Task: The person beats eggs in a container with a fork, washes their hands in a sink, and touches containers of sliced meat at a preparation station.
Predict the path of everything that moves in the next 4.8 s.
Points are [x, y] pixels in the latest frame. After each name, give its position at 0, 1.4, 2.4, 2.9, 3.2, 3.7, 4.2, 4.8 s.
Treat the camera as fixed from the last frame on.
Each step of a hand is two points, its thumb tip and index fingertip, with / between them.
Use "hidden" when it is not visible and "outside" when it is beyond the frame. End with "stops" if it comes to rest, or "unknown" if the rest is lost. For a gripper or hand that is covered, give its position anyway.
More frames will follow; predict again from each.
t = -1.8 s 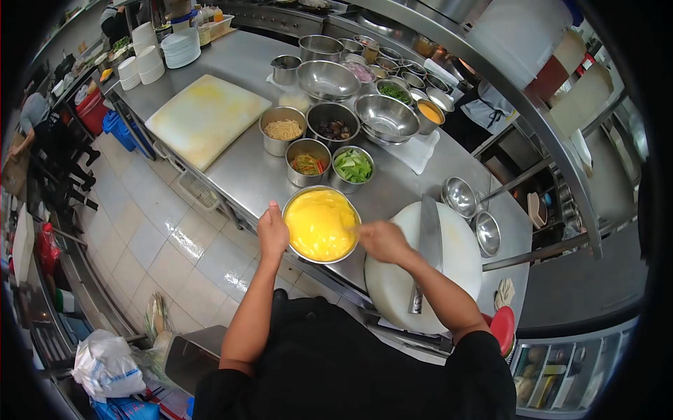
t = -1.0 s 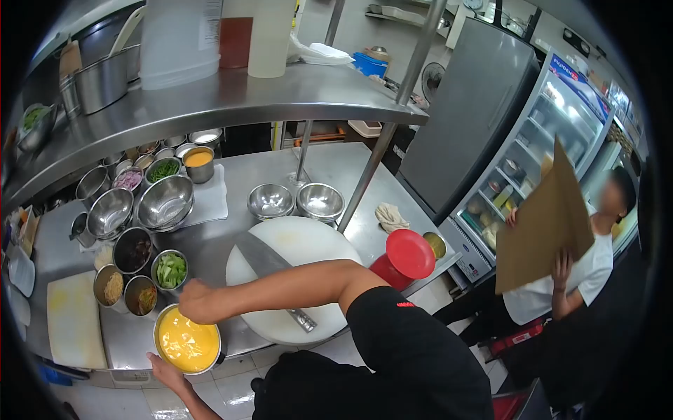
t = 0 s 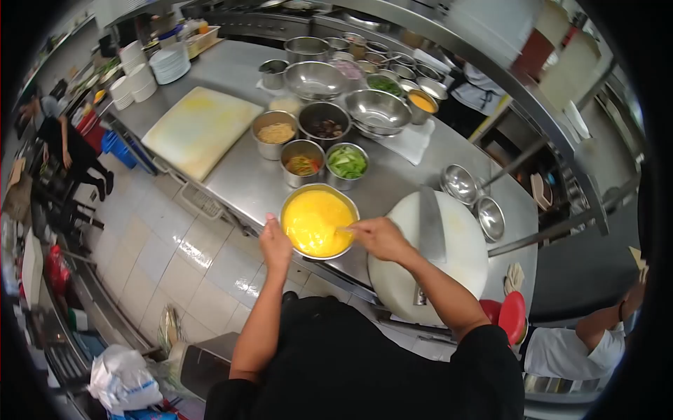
metal fork: [346, 229] [351, 238] [357, 236] [359, 220] [357, 226] [364, 228] [360, 236] [364, 216]
left hand: [271, 216]/[282, 231] [317, 193]/[316, 185] [313, 225]/[300, 199] [339, 200]/[322, 181] [329, 212]/[313, 186] unknown
right hand: [353, 233]/[346, 233] [365, 246]/[357, 244] [368, 231]/[363, 232] [370, 223]/[365, 225] [369, 230]/[363, 231] [373, 227]/[368, 225] [370, 235]/[366, 234] [373, 230]/[367, 228]

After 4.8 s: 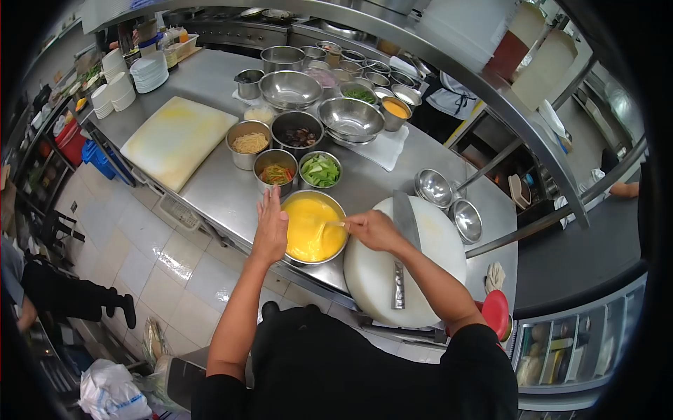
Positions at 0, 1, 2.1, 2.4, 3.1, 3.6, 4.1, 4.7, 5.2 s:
metal fork: [335, 224] hidden [342, 230] [341, 231] [339, 233] [336, 235] [334, 230] [336, 237] [332, 245]
right hand: [345, 237]/[339, 235] [337, 226]/[337, 226] [350, 247]/[345, 249] [351, 238]/[349, 240] [346, 254]/[345, 255] [343, 238]/[337, 238] [344, 232]/[339, 232] [347, 233]/[345, 230] [342, 247]/[338, 246]

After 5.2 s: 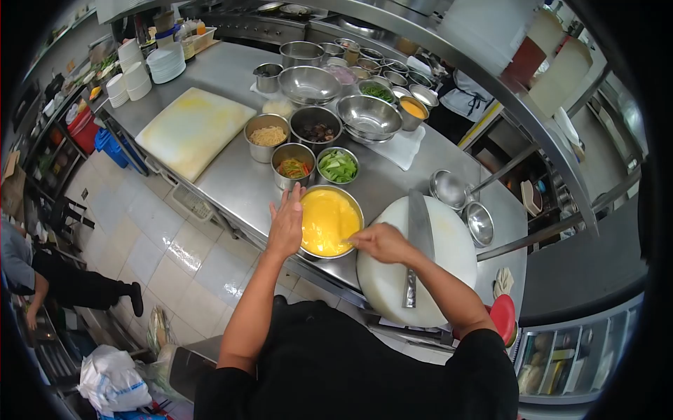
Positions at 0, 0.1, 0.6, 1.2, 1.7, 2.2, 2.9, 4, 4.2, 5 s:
metal fork: [348, 240] [348, 225] [358, 227] [357, 230] [356, 232] [336, 216] hidden [346, 235] [354, 219] [344, 241]
right hand: [358, 242]/[353, 242] [363, 228]/[358, 228] [370, 236]/[366, 239] [369, 240]/[365, 241] [361, 234]/[356, 232] [351, 219]/[347, 221] [336, 222]/[333, 219] [355, 230]/[354, 235] [361, 223]/[365, 232] [355, 243]/[350, 242]

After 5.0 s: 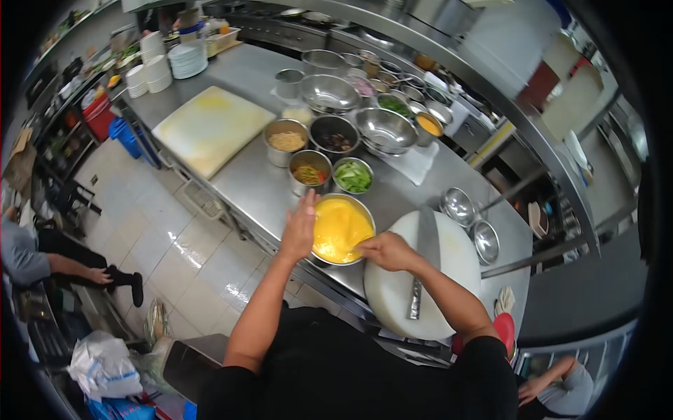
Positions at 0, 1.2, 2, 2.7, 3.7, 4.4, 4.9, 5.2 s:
metal fork: [355, 250] [360, 246] [357, 248] [354, 244] [366, 225] [363, 236] [365, 231] [360, 223]
right hand: [366, 252]/[361, 251] [371, 244]/[366, 240] [366, 253]/[359, 251] [364, 248]/[355, 247] [370, 237]/[364, 236] [365, 247]/[358, 249] [369, 238]/[363, 236] [374, 230]/[369, 228]

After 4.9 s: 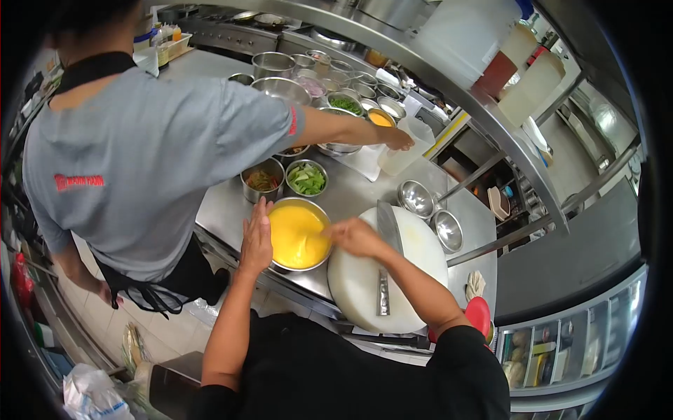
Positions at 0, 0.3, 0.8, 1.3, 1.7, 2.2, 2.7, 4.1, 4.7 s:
metal fork: [323, 233] [318, 225] [294, 235] [302, 237] [308, 239] [316, 241] [326, 237] [326, 245] [351, 231]
right hand: [328, 240]/[322, 239] [332, 232]/[327, 230] [303, 236]/[299, 236] [330, 233]/[330, 232] [321, 253]/[314, 252] [329, 241]/[322, 241] [333, 246]/[325, 243] [342, 248]/[334, 246] [365, 239]/[361, 238]

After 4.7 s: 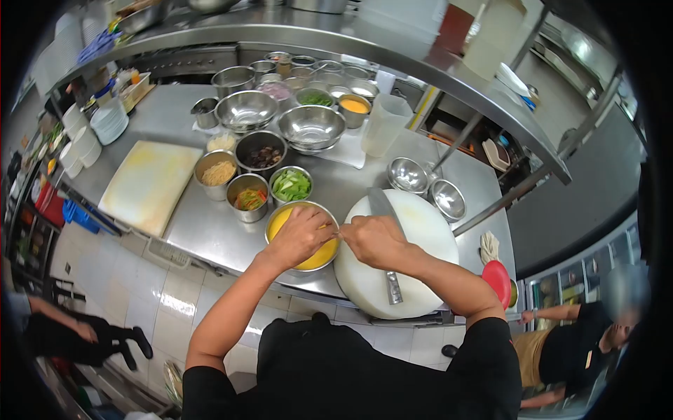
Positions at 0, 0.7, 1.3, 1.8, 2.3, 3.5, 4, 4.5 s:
metal fork: [339, 232] [344, 242] [353, 206] [319, 205] [299, 210] [243, 267] [256, 261] [243, 235]
translucent plastic pitcher: [386, 125] [386, 125] [386, 125] [386, 125] [378, 138] [411, 121] stops
left hand: [330, 239]/[332, 231] [316, 236]/[312, 235] [310, 231]/[311, 219] [299, 181]/[328, 184] [251, 160]/[305, 165] [247, 230]/[252, 242] [256, 233]/[272, 253] [235, 204]/[260, 224]
right hand: [354, 237]/[351, 237] [375, 257]/[373, 257] [382, 226]/[374, 239] [345, 220]/[338, 231] [381, 122]/[385, 115] [335, 201]/[332, 200] [325, 218]/[323, 214] [327, 198]/[322, 193]

